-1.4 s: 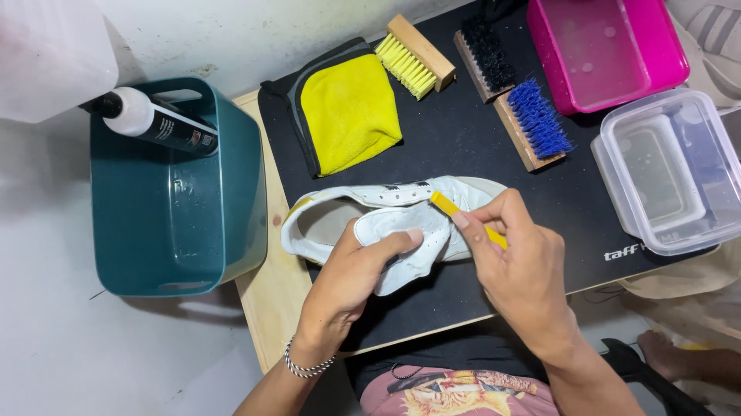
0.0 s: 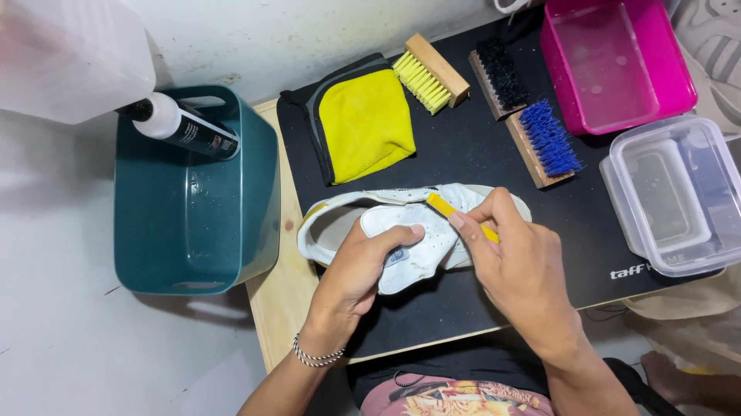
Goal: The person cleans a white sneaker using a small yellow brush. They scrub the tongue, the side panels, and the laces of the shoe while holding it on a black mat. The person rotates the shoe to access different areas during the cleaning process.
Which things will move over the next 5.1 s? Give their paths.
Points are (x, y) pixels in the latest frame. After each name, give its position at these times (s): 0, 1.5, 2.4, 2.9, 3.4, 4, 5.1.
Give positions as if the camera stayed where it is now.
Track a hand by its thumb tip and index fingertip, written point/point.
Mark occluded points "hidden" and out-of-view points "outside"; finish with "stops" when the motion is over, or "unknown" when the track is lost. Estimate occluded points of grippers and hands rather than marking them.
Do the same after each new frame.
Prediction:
white sneaker: (411, 226) (402, 224) (407, 220) (410, 214) (407, 213) stops
small yellow-handled brush: (461, 218) (484, 230) (499, 241) (464, 239) (475, 239) (499, 231) (468, 228)
left hand: (422, 230)/(427, 209) (421, 206)/(434, 202) (437, 203)/(408, 229) (429, 200)/(437, 213) (420, 202)/(435, 211) (417, 196)/(432, 195) (417, 197)/(431, 199)
right hand: (459, 224)/(478, 230) (476, 230)/(495, 234) (491, 237)/(502, 239) (448, 244)/(467, 244) (462, 238)/(480, 245) (482, 231)/(507, 243) (454, 227)/(480, 240)

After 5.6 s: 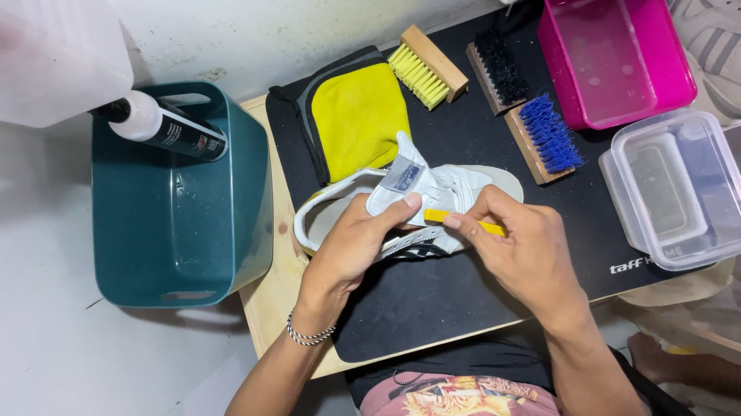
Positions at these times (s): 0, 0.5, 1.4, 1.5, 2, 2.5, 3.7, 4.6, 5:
small yellow-handled brush: (465, 223) (464, 227) (524, 217) (521, 220) (508, 225) (468, 208) (462, 181) (459, 182) (470, 208)
left hand: (418, 199)/(431, 195) (417, 197)/(429, 193) (423, 223)/(435, 216) (419, 230)/(437, 214) (401, 224)/(410, 199) (402, 213)/(422, 185) (399, 204)/(432, 191) (385, 199)/(420, 181) (380, 194)/(411, 177)
right hand: (448, 225)/(479, 236) (448, 227)/(481, 237) (503, 218)/(520, 226) (505, 220)/(514, 221) (502, 226)/(507, 234) (471, 214)/(479, 227) (465, 191)/(480, 203) (460, 191)/(478, 204) (473, 213)/(490, 235)

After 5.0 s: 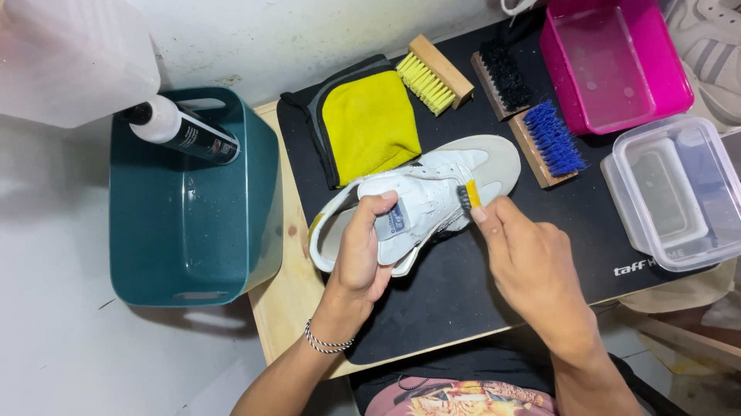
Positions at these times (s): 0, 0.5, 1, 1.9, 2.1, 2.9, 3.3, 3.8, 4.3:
small yellow-handled brush: (478, 210) (467, 192) (459, 210) (438, 221) (413, 248) (419, 227) (419, 221) (413, 243) (442, 206)
left hand: (392, 195)/(421, 179) (392, 198)/(423, 180) (390, 191)/(419, 171) (376, 181)/(413, 171) (372, 177)/(412, 171) (375, 178)/(412, 163) (374, 170)/(414, 166) (372, 176)/(414, 169) (373, 180)/(413, 168)
right hand: (482, 215)/(498, 237) (464, 202)/(482, 217) (457, 214)/(473, 231) (430, 233)/(441, 241) (415, 248)/(428, 262) (419, 226)/(432, 246) (420, 216)/(435, 243) (414, 239)/(428, 260) (443, 204)/(454, 229)

